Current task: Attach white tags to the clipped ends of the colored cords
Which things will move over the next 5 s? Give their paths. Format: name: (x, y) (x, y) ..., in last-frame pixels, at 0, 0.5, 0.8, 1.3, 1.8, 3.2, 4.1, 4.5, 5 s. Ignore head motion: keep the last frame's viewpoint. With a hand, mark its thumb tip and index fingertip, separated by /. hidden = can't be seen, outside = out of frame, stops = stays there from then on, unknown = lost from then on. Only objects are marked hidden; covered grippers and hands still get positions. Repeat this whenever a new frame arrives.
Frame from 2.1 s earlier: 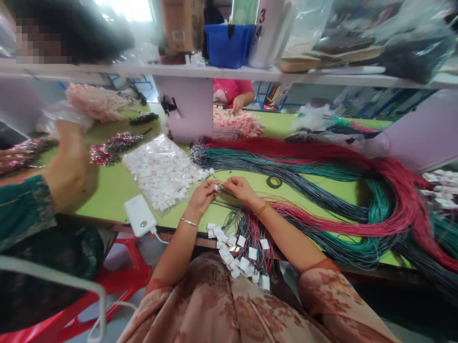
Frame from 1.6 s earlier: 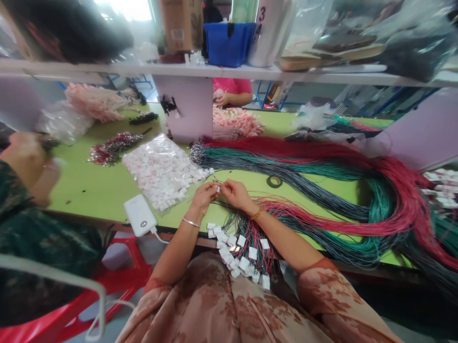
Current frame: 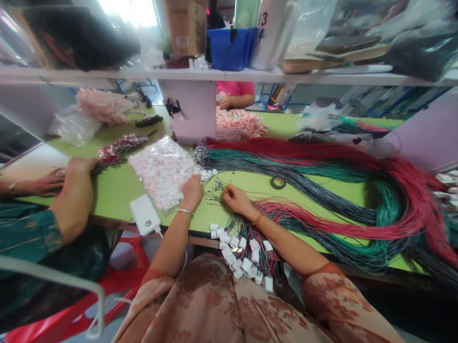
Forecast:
small white connector tag: hidden (206, 175) (215, 179) (218, 181) (220, 183) (215, 190) (218, 186) (217, 184) (221, 188)
left hand: (200, 184)/(201, 182) (210, 172)/(208, 171) (217, 178)/(214, 172) (218, 181)/(219, 178) (222, 182)/(220, 181) (216, 189)/(216, 189) (218, 184)/(217, 184) (218, 184)/(217, 182) (223, 187)/(224, 185)
right hand: (225, 195)/(224, 196) (227, 186)/(227, 188) (226, 182)/(228, 185) (229, 184)/(230, 187) (225, 186)/(227, 190) (227, 181)/(228, 182) (225, 182)/(226, 180) (226, 186)/(227, 193) (225, 188)/(227, 195)

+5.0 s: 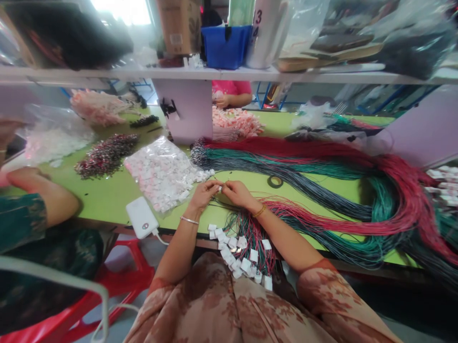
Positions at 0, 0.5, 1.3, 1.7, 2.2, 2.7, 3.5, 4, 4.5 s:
black tape roll: (275, 181) (275, 181) (275, 181) (275, 181) (275, 181) (275, 181) (231, 185) (231, 191) (231, 192)
left hand: (221, 188)/(221, 185) (220, 186)/(220, 183) (218, 184)/(219, 182) (219, 184)/(219, 182) (223, 186)/(223, 184) (228, 192)/(224, 191) (230, 187)/(227, 194) (227, 188)/(225, 192) (226, 185)/(222, 189)
right hand: (223, 188)/(225, 196) (223, 188)/(223, 192) (226, 185)/(227, 187) (225, 184)/(228, 189) (225, 185)/(227, 189) (235, 189)/(236, 189) (237, 191)/(239, 192) (236, 200)/(238, 200) (240, 201)/(239, 201)

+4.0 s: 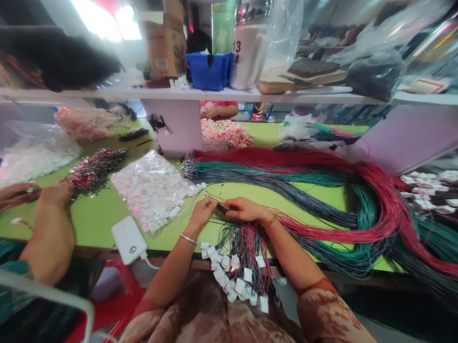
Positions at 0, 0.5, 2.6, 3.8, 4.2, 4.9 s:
black tape roll: (222, 208) (222, 209) (222, 215) hidden hidden (256, 191)
set of thin colored cords: (218, 203) (217, 202) (219, 206) (227, 211) (233, 211) (254, 229)
right hand: (228, 216)/(230, 215) (232, 217)/(231, 217) (223, 205)/(223, 218) (226, 221)/(229, 227) (242, 198)/(240, 190) (242, 202)/(248, 202)

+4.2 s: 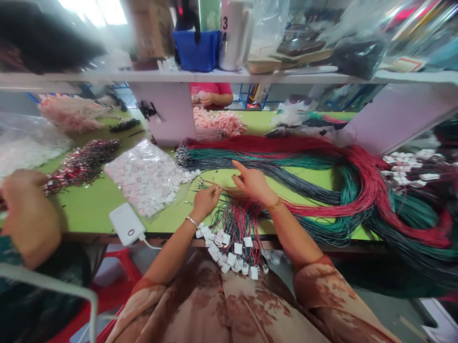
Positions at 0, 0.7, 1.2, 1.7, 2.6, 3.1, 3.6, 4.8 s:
small white connector tag: hidden hidden hidden hidden (200, 181) (203, 185) (197, 191) (201, 187)
set of thin colored cords: (226, 193) (247, 208) hidden hidden hidden hidden hidden hidden
left hand: (220, 189)/(217, 196) (251, 230)/(249, 226) (241, 230)/(239, 226) (184, 183)/(185, 183) (199, 183)/(199, 179) (203, 185)/(201, 183) (198, 190)/(198, 189) (201, 184)/(200, 185)
right hand: (234, 180)/(233, 174) (236, 186)/(241, 186) (205, 204)/(207, 203) (209, 197)/(210, 199) (208, 184)/(211, 188) (206, 187)/(209, 191) (212, 189)/(214, 193) (209, 190)/(210, 191)

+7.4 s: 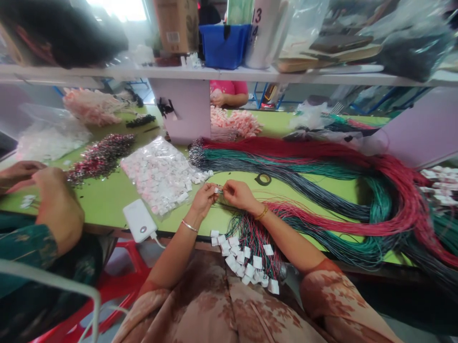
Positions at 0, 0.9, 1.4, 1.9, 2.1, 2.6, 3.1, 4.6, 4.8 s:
small white connector tag: hidden hidden hidden (204, 179) (214, 188) (218, 190) stops
left hand: (218, 188)/(216, 189) (273, 263)/(267, 253) (190, 188)/(192, 187) (208, 180)/(205, 178) (214, 184)/(212, 185) (219, 188)/(217, 188) (221, 191)/(216, 193) (218, 188)/(217, 189) (219, 188)/(217, 189)

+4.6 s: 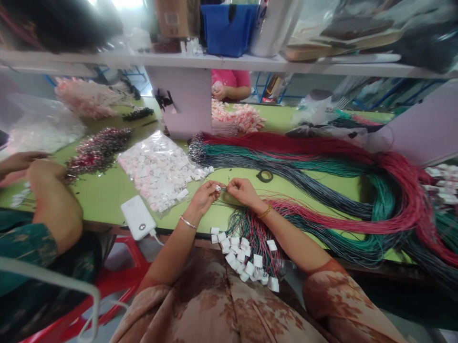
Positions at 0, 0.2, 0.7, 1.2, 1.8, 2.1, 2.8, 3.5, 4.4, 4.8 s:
left hand: (219, 185)/(218, 186) (220, 185)/(218, 186) (226, 187)/(222, 188) (223, 187)/(220, 188) (223, 186)/(222, 187) (222, 186)/(221, 186) (227, 188)/(226, 189) (204, 181)/(207, 184) (217, 183)/(212, 178) (218, 185)/(215, 183)
right hand: (229, 189)/(230, 192) (228, 190)/(230, 193) (225, 191)/(230, 197) (233, 183)/(234, 186) (229, 187)/(231, 190) (228, 188)/(232, 192) (227, 189)/(232, 194) (219, 201)/(218, 201) (226, 190)/(227, 191) (227, 191)/(228, 192)

